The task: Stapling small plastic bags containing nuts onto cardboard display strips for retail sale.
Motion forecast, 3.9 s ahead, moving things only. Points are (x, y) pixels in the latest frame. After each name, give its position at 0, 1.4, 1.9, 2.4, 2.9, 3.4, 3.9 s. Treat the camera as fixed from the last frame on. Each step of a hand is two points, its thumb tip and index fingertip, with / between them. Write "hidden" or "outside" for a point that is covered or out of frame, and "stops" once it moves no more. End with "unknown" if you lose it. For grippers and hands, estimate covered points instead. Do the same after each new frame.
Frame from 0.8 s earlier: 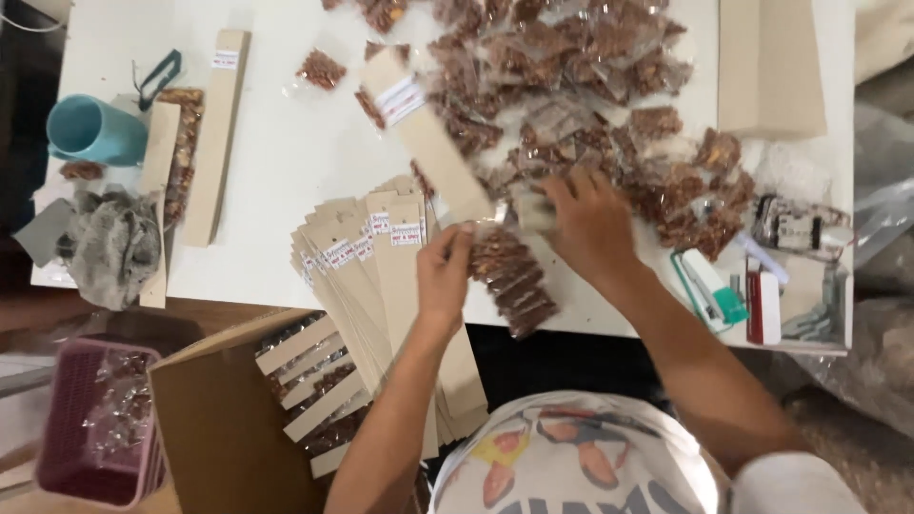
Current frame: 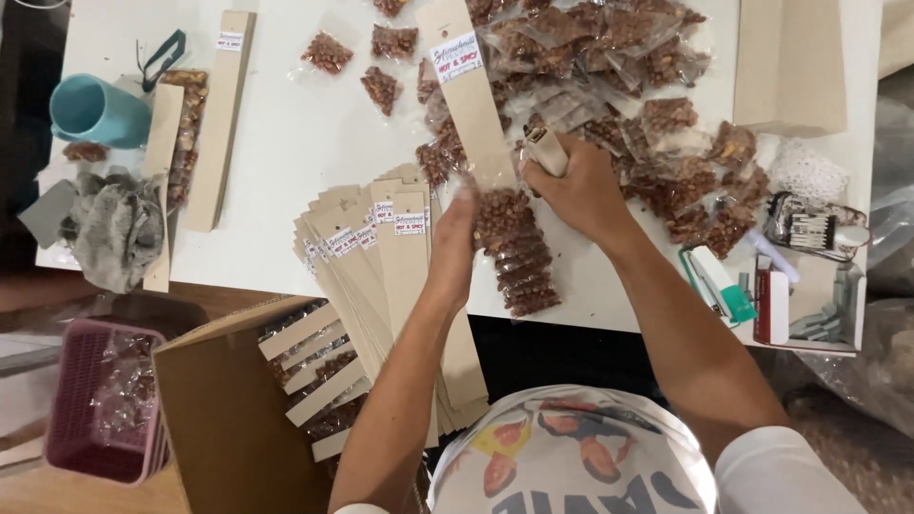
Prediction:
cardboard display strip with nut bags: (488, 160) (491, 174) (515, 181) (500, 182) (516, 195) (488, 204) (505, 203)
beige stapler: (546, 147) (537, 129) (561, 99) (569, 113) (540, 69) (579, 104) (512, 101)
small plastic bag of nuts: hidden hidden hidden (558, 144) (516, 194) (477, 191) hidden
left hand: (465, 188)/(475, 183) (486, 184)/(501, 181) (503, 192)/(512, 214) (469, 168)/(466, 164) (488, 178)/(477, 221) (454, 163)/(438, 160) (454, 135)/(467, 139)
right hand: (523, 167)/(532, 158) (503, 145)/(527, 146) (538, 93)/(520, 137) (535, 142)/(542, 124) (525, 50)/(505, 117) (585, 122)/(589, 85) (491, 114)/(497, 106)

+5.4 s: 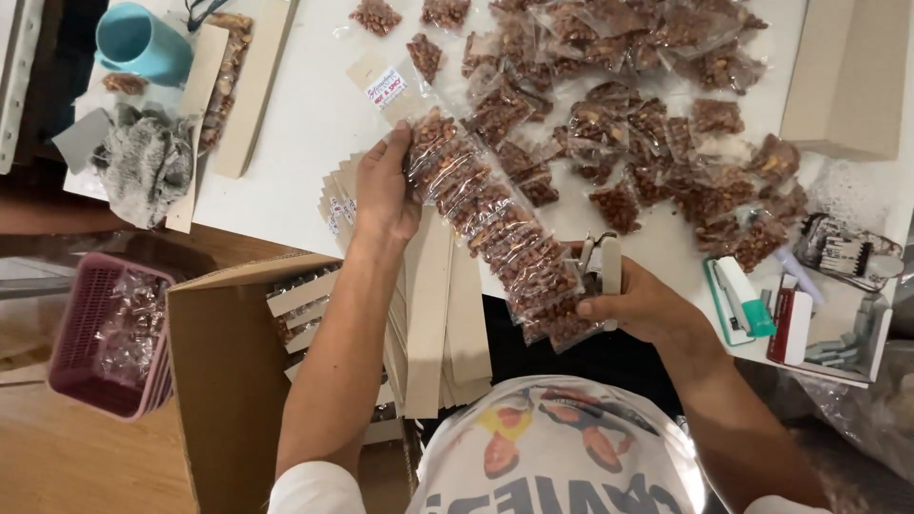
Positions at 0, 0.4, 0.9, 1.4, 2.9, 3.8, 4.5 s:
cardboard display strip with nut bags: (471, 197) (479, 191) (443, 152) (74, 366) hidden hidden hidden
beige stapler: (606, 271) (592, 244) (548, 192) (589, 222) (530, 164) (595, 26) (531, 195)
pile of bagged nuts: (636, 107) (636, 107) (636, 107) (636, 107) (636, 107) (610, 114) (635, 114)
left hand: (405, 128)/(416, 139) (412, 121)/(424, 132) (407, 122)/(426, 134) (41, 392)/(71, 399) (470, 222)/(449, 174) (473, 212)/(455, 167) (440, 377)/(410, 367)
right hand: (582, 306)/(568, 273) (568, 270)/(570, 252) (511, 198)/(518, 203) (559, 223)/(565, 228) (540, 161)/(526, 148) (571, 45)/(573, 8) (536, 165)/(532, 169)

